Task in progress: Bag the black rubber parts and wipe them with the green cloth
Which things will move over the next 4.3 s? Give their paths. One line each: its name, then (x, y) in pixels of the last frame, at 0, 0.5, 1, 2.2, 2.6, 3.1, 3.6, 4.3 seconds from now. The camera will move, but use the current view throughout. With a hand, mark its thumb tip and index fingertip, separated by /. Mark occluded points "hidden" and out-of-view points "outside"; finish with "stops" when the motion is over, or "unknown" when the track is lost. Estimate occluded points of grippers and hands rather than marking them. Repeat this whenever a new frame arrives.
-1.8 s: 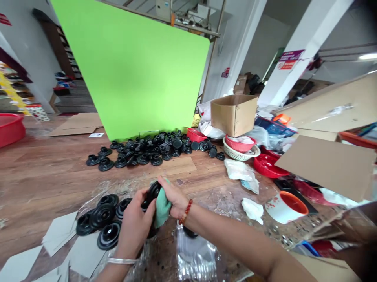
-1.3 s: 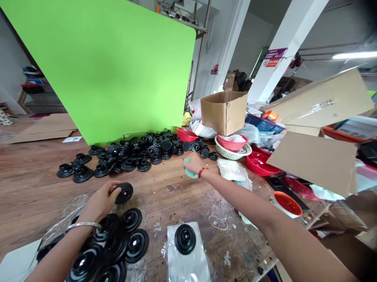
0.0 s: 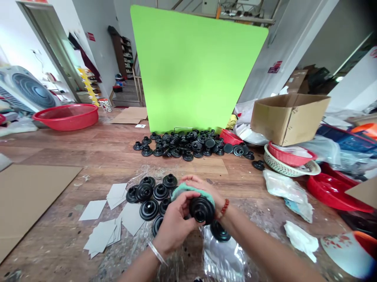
green cloth: (187, 190) (210, 183) (255, 169) (193, 197) (188, 218) (193, 167) (189, 199) (181, 206)
black rubber part: (201, 210) (172, 182) (173, 183) hidden hidden hidden hidden hidden
black rubber part: (259, 165) (259, 165) (256, 163) (185, 207) (165, 187) (166, 180) stops
black rubber part: (188, 157) (188, 157) (188, 157) (188, 157) (188, 157) (187, 155) (173, 198) (167, 199)
left hand: (204, 218)/(200, 196) (173, 185)/(170, 175) (166, 188)/(164, 179) (186, 211)/(185, 196) (158, 196)/(159, 185) (151, 204)/(157, 194) (179, 202)/(174, 181) (173, 200)/(169, 189)
right hand: (186, 178)/(183, 182) (204, 170)/(204, 176) (250, 159)/(254, 158) (185, 175)/(180, 195) (181, 194)/(179, 200) (189, 161)/(186, 152) (182, 191)/(172, 184) (181, 188)/(173, 196)

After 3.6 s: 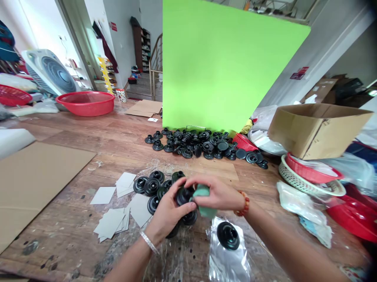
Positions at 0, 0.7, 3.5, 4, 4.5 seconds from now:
green cloth: (204, 201) (195, 207) hidden (236, 166) (228, 161)
black rubber part: hidden hidden (150, 190) (155, 188) (157, 185)
left hand: (193, 202)/(187, 180) (186, 199)/(182, 187) (159, 194)/(155, 184) (159, 187)/(154, 178) (156, 183)/(154, 178)
right hand: (197, 192)/(187, 183) (197, 189)/(186, 194) unknown

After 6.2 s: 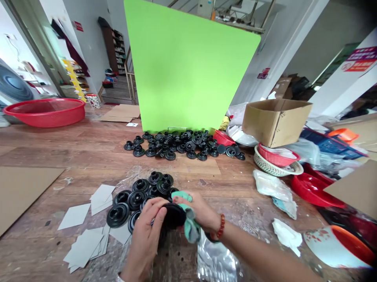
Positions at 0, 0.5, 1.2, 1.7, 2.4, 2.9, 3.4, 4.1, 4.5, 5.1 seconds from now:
green cloth: (188, 218) (204, 162) (198, 208) (185, 230) (196, 163) (198, 170) (190, 244) (187, 194) (190, 191) (196, 192)
black rubber part: (171, 215) (138, 196) hidden hidden hidden hidden hidden hidden hidden hidden
black rubber part: hidden (201, 152) (177, 227) (169, 212) (129, 202) (128, 207) hidden hidden hidden hidden
black rubber part: hidden hidden hidden hidden (190, 151) (193, 161) (173, 230) (167, 228) (183, 266) (179, 272)
left hand: (163, 206)/(168, 203) (144, 196)/(145, 189) (185, 237)/(184, 216) (174, 218)/(174, 207) (136, 200)/(126, 188) (137, 201)/(128, 189) (179, 236)/(179, 211) (178, 233)/(172, 219) (187, 272)/(189, 257) (183, 279)/(176, 249)
right hand: (173, 196)/(174, 203) (197, 153)/(199, 150) (182, 207)/(181, 194) (181, 201)/(169, 216) (189, 154)/(190, 150) (194, 163)/(191, 160) (194, 243)/(178, 239) (185, 196)/(182, 191) (195, 197)/(187, 193) (185, 279)/(176, 268)

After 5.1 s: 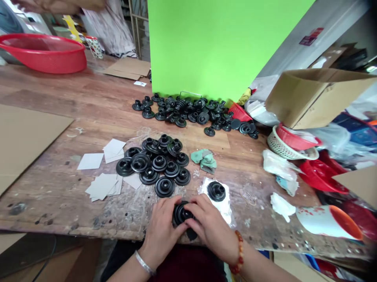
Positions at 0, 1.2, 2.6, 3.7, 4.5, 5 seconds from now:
green cloth: (204, 160) (204, 160) (179, 218) (187, 188) (181, 235) (221, 164)
black rubber part: (183, 215) (173, 212) (178, 181) (175, 170) (172, 199) (153, 154)
left hand: (185, 220)/(182, 199) (180, 217)/(171, 190) (178, 186)/(175, 174) (178, 186)/(172, 160) (179, 199)/(178, 191) (158, 151)/(155, 145)
right hand: (188, 220)/(182, 212) (175, 189)/(170, 187) (187, 177)/(172, 189) (188, 170)/(179, 161) (185, 184)/(168, 191) (224, 144)/(220, 164)

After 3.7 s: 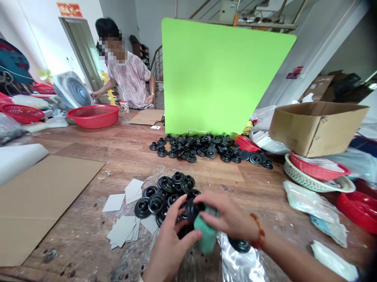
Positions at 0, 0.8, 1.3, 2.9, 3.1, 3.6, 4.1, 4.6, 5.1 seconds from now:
green cloth: (206, 233) outside (233, 204) (183, 241) (196, 236) (208, 266) (199, 246) (192, 231) (195, 243)
black rubber part: (192, 212) (192, 247) (170, 194) hidden hidden hidden hidden hidden hidden
black rubber part: (226, 158) (226, 158) (226, 158) hidden (199, 258) (200, 272) (211, 264) (154, 199) (151, 200)
left hand: (196, 231)/(188, 201) (199, 247)/(197, 237) (174, 191)/(171, 185) (204, 250)/(198, 225) (207, 257)/(194, 223) (205, 265)/(198, 245) (208, 260)/(209, 245) (157, 194)/(152, 187) (188, 225)/(187, 215)
right hand: (204, 212)/(194, 202) (203, 229)/(187, 236) (234, 184)/(234, 204) (196, 244)/(186, 227) (194, 224)/(188, 219) (207, 222)/(197, 228) unknown

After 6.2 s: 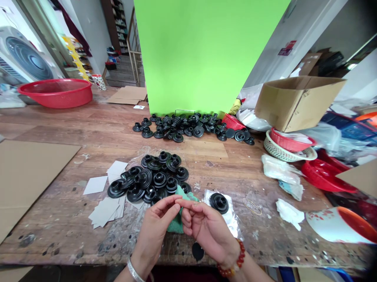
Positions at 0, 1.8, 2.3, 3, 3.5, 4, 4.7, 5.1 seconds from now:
green cloth: (178, 213) (178, 213) (176, 214) (182, 219) (188, 201) (210, 163) stops
black rubber part: (221, 136) (213, 138) (164, 184) (167, 184) (169, 184) (152, 150) hidden hidden
black rubber part: hidden hidden (198, 130) (198, 130) (198, 130) (198, 130) (195, 153) (198, 192)
left hand: (180, 203)/(181, 197) (182, 195)/(188, 195) (173, 198)/(167, 184) (183, 220)/(189, 218) (181, 191)/(185, 185) (160, 168)/(160, 161) (179, 178)/(177, 166) (199, 198)/(194, 182)
right hand: (191, 206)/(179, 204) (215, 136)/(217, 136) (182, 205)/(179, 198) (178, 191)/(171, 188) (188, 179)/(186, 188) (199, 140)/(197, 134) (201, 149)/(197, 149) (202, 181)/(201, 189)

